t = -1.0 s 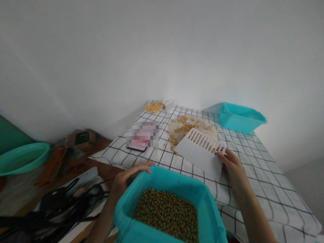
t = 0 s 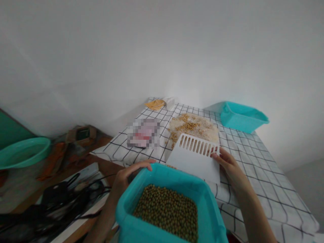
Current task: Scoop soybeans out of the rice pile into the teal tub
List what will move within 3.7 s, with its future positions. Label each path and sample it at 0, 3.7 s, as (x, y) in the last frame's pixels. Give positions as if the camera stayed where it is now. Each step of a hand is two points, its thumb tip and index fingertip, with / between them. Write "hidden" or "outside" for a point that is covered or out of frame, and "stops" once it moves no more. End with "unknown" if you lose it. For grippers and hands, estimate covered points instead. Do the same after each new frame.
white slotted plastic scraper: (195, 157) (204, 144)
right hand: (211, 153)/(208, 149) (216, 147)/(215, 146)

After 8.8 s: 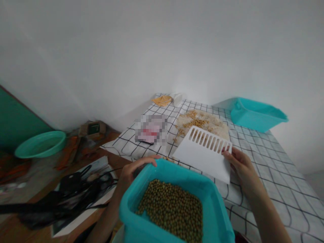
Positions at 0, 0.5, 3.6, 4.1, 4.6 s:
white slotted plastic scraper: (205, 152) (199, 156) (195, 152) (201, 144) (218, 141)
teal tub with soybeans: (174, 204) (173, 204) (164, 201) (169, 200) (174, 200)
right hand: (221, 151)/(217, 150) (216, 154)/(210, 153) (209, 149)/(204, 149) (215, 146)/(214, 147) (233, 146)/(234, 147)

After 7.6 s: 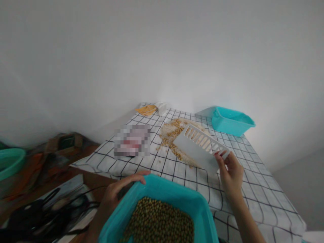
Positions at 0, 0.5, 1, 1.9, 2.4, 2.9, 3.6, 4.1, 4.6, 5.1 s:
white slotted plastic scraper: (200, 147) (197, 151) (196, 151) (192, 154) (189, 155) (189, 157) (188, 157) (195, 150) (191, 156) (184, 164)
right hand: (216, 155)/(215, 157) (212, 157)/(212, 160) (212, 157)/(211, 160) (206, 159)/(204, 158) (202, 161)/(201, 158) (204, 161)/(203, 160) (203, 162)/(202, 161) (208, 156)/(209, 158) (206, 158)/(205, 158) (199, 164)/(197, 162)

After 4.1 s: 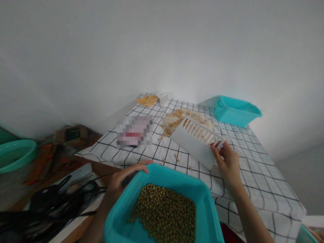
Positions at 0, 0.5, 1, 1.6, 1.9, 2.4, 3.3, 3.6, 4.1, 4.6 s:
white slotted plastic scraper: (197, 140) (193, 146) (186, 154) (185, 154) (188, 154) (194, 147) (187, 155) (191, 152) (186, 156) (186, 156)
right hand: (210, 145)/(212, 147) (209, 148)/(207, 148) (202, 153)/(199, 152) (202, 153)/(199, 153) (205, 151)/(201, 150) (209, 146)/(205, 144) (204, 151)/(201, 151) (206, 149)/(202, 148) (203, 152)/(198, 151) (201, 152)/(198, 152)

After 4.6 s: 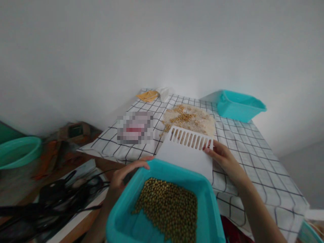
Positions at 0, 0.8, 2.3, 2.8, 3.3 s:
white slotted plastic scraper: (187, 152) (201, 138) (217, 132) (211, 132) (198, 136)
teal tub with soybeans: (165, 203) (162, 200) hidden hidden (157, 197)
right hand: (203, 148)/(199, 148) (214, 140)/(212, 138) (229, 137)/(226, 139) (221, 137)/(222, 143) (212, 144)/(212, 146)

